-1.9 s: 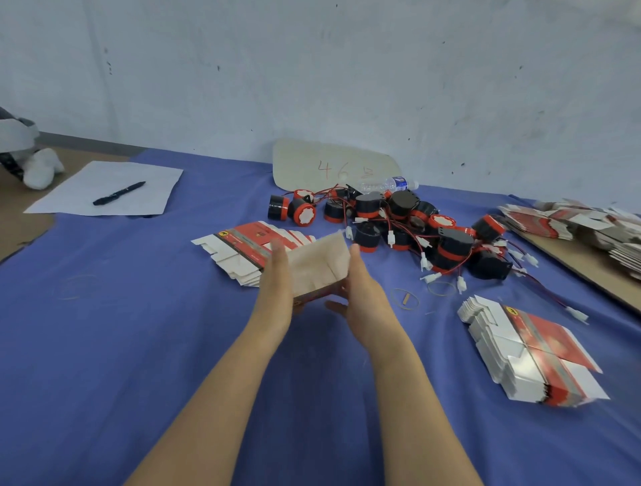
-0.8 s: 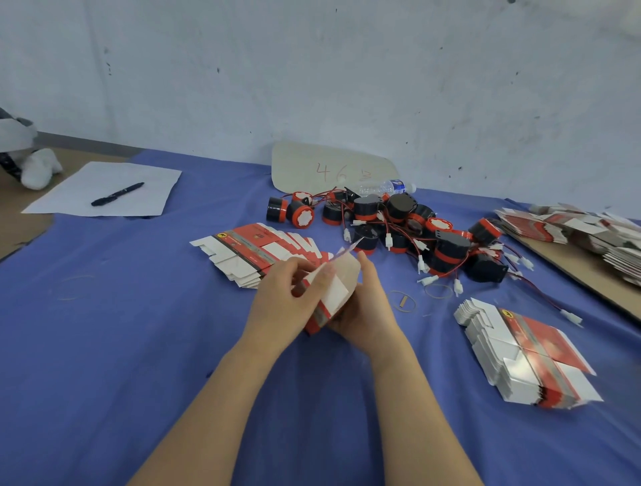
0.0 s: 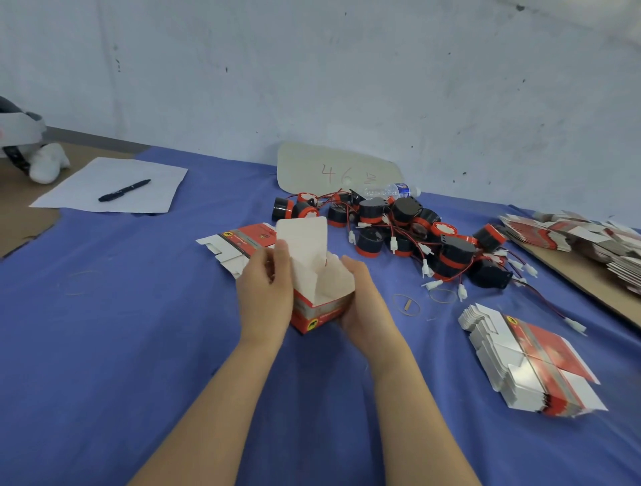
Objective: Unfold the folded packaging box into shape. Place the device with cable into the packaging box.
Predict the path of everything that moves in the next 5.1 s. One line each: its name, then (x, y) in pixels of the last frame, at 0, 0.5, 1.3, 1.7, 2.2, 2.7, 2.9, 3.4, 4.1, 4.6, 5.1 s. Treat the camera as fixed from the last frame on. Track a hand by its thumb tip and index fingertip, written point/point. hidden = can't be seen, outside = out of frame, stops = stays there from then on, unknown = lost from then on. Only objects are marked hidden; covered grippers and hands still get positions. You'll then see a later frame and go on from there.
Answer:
red and white packaging box: (319, 286) (317, 281) (322, 262) (300, 267) (308, 272) (310, 270) (305, 272) (329, 262) (327, 292) (336, 293) (336, 293)
left hand: (283, 239)/(290, 268) (317, 267)/(308, 257) (310, 247)/(290, 237) (280, 234)/(311, 236) (298, 238)/(316, 238) (273, 234)/(304, 232) (282, 237)/(317, 235) (315, 267)/(301, 248) (280, 285)/(287, 297) (337, 220)/(321, 205) (434, 254)/(422, 246)
right hand: (334, 262)/(314, 266) (330, 273)/(321, 255) (341, 266)/(365, 239) (323, 254)/(300, 274) (347, 273)/(340, 274) (358, 251)/(334, 253) (336, 260)/(324, 281) (351, 259)/(342, 263) (364, 301)/(363, 306) (425, 260)/(442, 245) (438, 250)/(454, 230)

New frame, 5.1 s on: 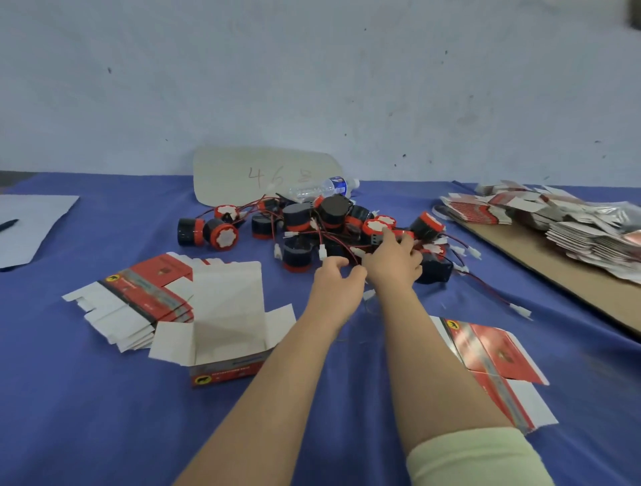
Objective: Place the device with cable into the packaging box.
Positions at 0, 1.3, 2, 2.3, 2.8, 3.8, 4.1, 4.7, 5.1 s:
red and white packaging box: (228, 336) (228, 336) (204, 343) (201, 349) (207, 335) (213, 326) stops
black and red device with cable: (393, 246) (227, 269) (234, 325) (231, 326) (234, 327) (219, 333) stops
left hand: (358, 266)/(348, 255) (208, 253)/(218, 265) (242, 360)/(222, 319) (242, 360)/(225, 323) (241, 361)/(237, 320) (256, 351)/(259, 320) (252, 348)/(254, 327) (261, 358)/(263, 312) (262, 361)/(266, 328)
right hand: (371, 254)/(387, 228) (246, 254)/(250, 262) (253, 306)/(255, 324) (228, 304)/(246, 303) (204, 320)/(242, 320) (296, 275)/(278, 292) (284, 277)/(296, 255) (264, 310)/(262, 298) (264, 315)/(243, 305)

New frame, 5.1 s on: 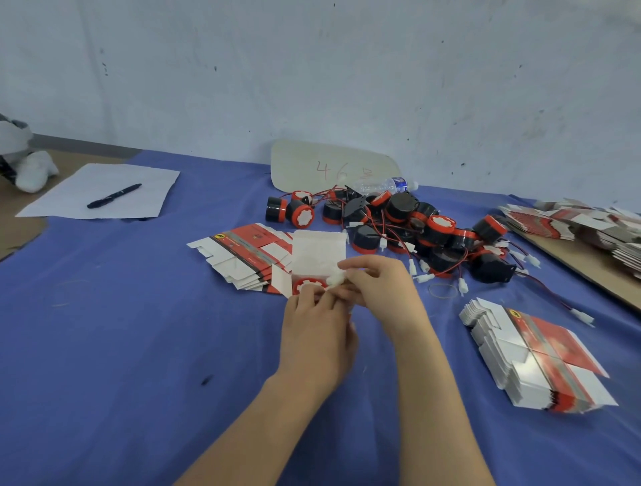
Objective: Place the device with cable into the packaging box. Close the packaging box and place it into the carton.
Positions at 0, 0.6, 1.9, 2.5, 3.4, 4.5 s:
red and white packaging box: (317, 275) (316, 275) (316, 273) (317, 274) (308, 289) (314, 292)
left hand: (351, 310)/(352, 287) (344, 300)/(345, 273) (349, 307)/(348, 269) (351, 310)/(346, 273) (272, 252)/(262, 241) (283, 262)/(292, 254)
right hand: (354, 275)/(337, 264) (347, 270)/(352, 287) (358, 280)/(345, 288) (352, 285)/(346, 292) (329, 284)/(335, 267) (334, 280)/(349, 237)

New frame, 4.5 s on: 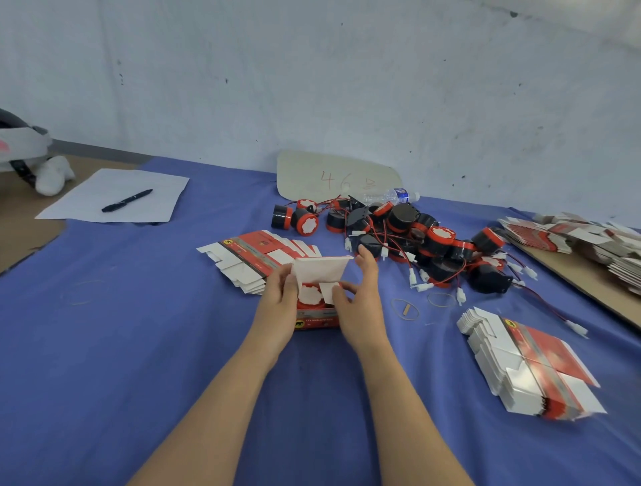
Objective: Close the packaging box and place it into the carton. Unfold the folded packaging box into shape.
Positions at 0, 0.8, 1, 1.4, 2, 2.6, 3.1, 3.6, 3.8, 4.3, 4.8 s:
red and white packaging box: (319, 298) (318, 304) (317, 309) (324, 303) (330, 298) (332, 297) (330, 295) (412, 263) outside hidden hidden
left hand: (290, 268)/(298, 260) (296, 294)/(309, 282) (284, 290)/(315, 287) (296, 282)/(318, 278) (313, 290)/(320, 275) (312, 284)/(316, 268) (310, 290)/(311, 277) (380, 248)/(375, 237) (623, 252)/(627, 272) outside (518, 347)/(500, 335)
right hand: (338, 287)/(352, 246) (336, 305)/(316, 281) (321, 315)/(319, 282) (328, 303)/(329, 281) (334, 290)/(335, 279) (341, 292)/(356, 269) (340, 296)/(334, 281) (427, 260)/(429, 243) outside unknown

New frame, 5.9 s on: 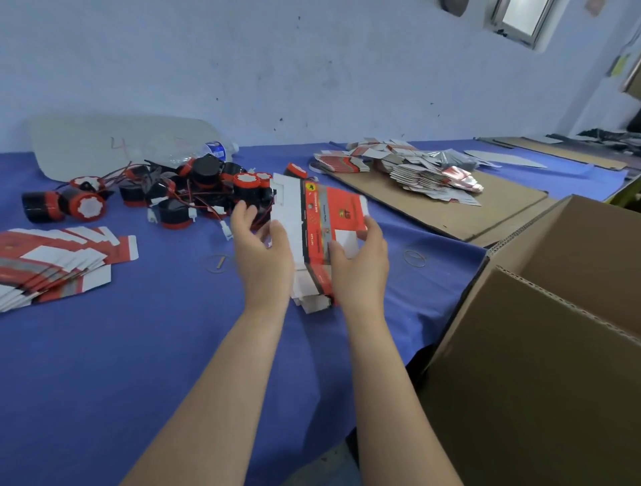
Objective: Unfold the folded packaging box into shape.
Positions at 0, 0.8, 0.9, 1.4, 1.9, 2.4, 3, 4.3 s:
red and white packaging box: (316, 233) (260, 213) (253, 203) (55, 229) (42, 242) (31, 248) (59, 249) (87, 262)
left hand: (274, 222)/(250, 201) (217, 210)/(222, 213) (207, 193)/(212, 196) (4, 219)/outside outside outside outside/(3, 210) (27, 247)/(48, 233)
right hand: (335, 241)/(366, 214) (307, 229)/(344, 207) (275, 212)/(314, 176) (82, 217)/(82, 187) (81, 225)/(70, 230) (58, 233)/(55, 228) (69, 217)/(72, 207) (95, 233)/(66, 258)

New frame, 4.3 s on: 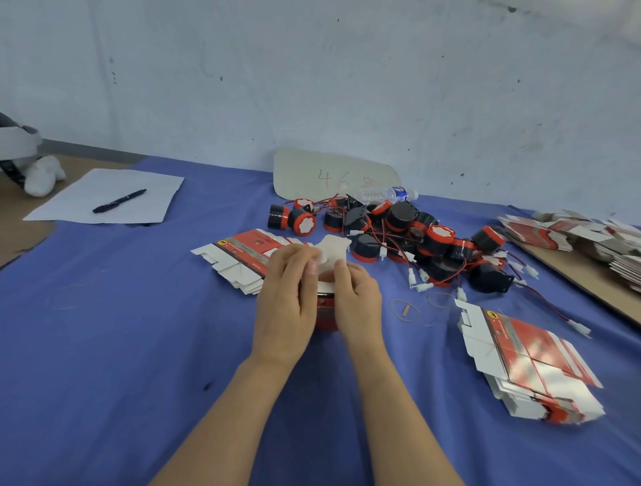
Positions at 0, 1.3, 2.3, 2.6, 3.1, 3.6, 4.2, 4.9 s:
red and white packaging box: (327, 281) (323, 318) (318, 289) (345, 291) (338, 285) (328, 279) (324, 281) (300, 260)
left hand: (310, 260)/(316, 251) (295, 249)/(314, 258) (267, 248)/(293, 246) (351, 287)/(332, 250) (318, 261)/(324, 253) (326, 267)/(312, 254) (302, 284)/(304, 257) (280, 240)/(291, 239)
right hand: (339, 259)/(320, 274) (320, 296)/(316, 284) (333, 259)/(319, 264) (374, 264)/(352, 293) (347, 295)/(335, 293) (324, 273)/(317, 270) (366, 245)/(322, 258) (334, 255)/(312, 262)

